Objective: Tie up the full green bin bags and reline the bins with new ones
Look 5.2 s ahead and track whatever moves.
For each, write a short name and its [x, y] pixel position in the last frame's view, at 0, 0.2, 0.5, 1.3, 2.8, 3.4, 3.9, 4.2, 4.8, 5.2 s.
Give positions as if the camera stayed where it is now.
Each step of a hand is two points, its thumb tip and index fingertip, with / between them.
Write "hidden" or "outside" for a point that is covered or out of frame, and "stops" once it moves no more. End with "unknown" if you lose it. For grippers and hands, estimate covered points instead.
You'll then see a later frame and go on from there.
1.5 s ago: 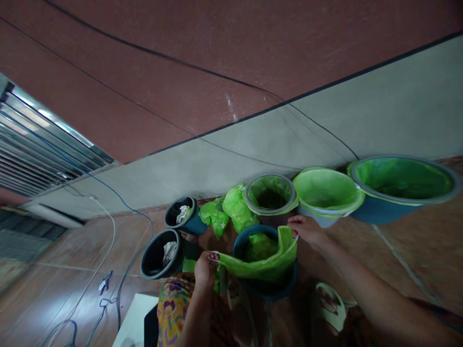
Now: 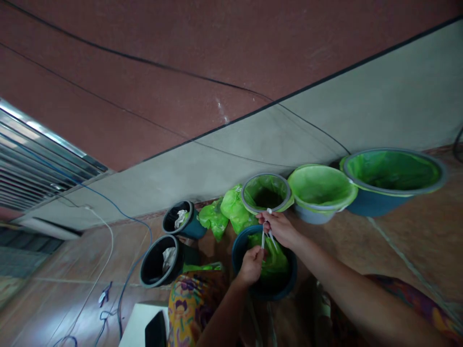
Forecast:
green bin bag with white drawstring: [271, 262] [268, 259] [262, 257] [266, 260] [266, 262] [268, 266] [270, 265] [270, 265] [269, 265] [268, 262]
left hand: [265, 247]/[265, 258] [253, 243]/[254, 250] [238, 240]/[238, 242] [250, 238]/[252, 246] [256, 250]/[257, 249] [258, 255]/[261, 255] [252, 251]/[257, 248] [252, 248]/[255, 248] [254, 247]/[257, 248] [254, 249]/[256, 253]
right hand: [258, 211]/[257, 219] [262, 221]/[262, 219] unknown

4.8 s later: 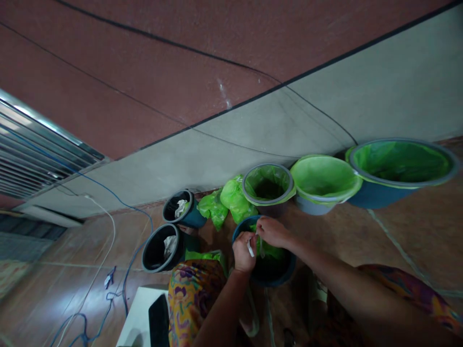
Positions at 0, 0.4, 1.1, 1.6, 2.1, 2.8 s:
left hand: [254, 237]/[257, 238] [254, 238]/[256, 242] [247, 231]/[248, 241] [263, 239]/[262, 241] [256, 234]/[257, 242] [251, 231]/[255, 237]
right hand: [259, 228]/[259, 233] [259, 223]/[263, 231] [258, 220]/[264, 230] [249, 230]/[257, 238] [249, 219]/[245, 228] [254, 247]/[249, 239]

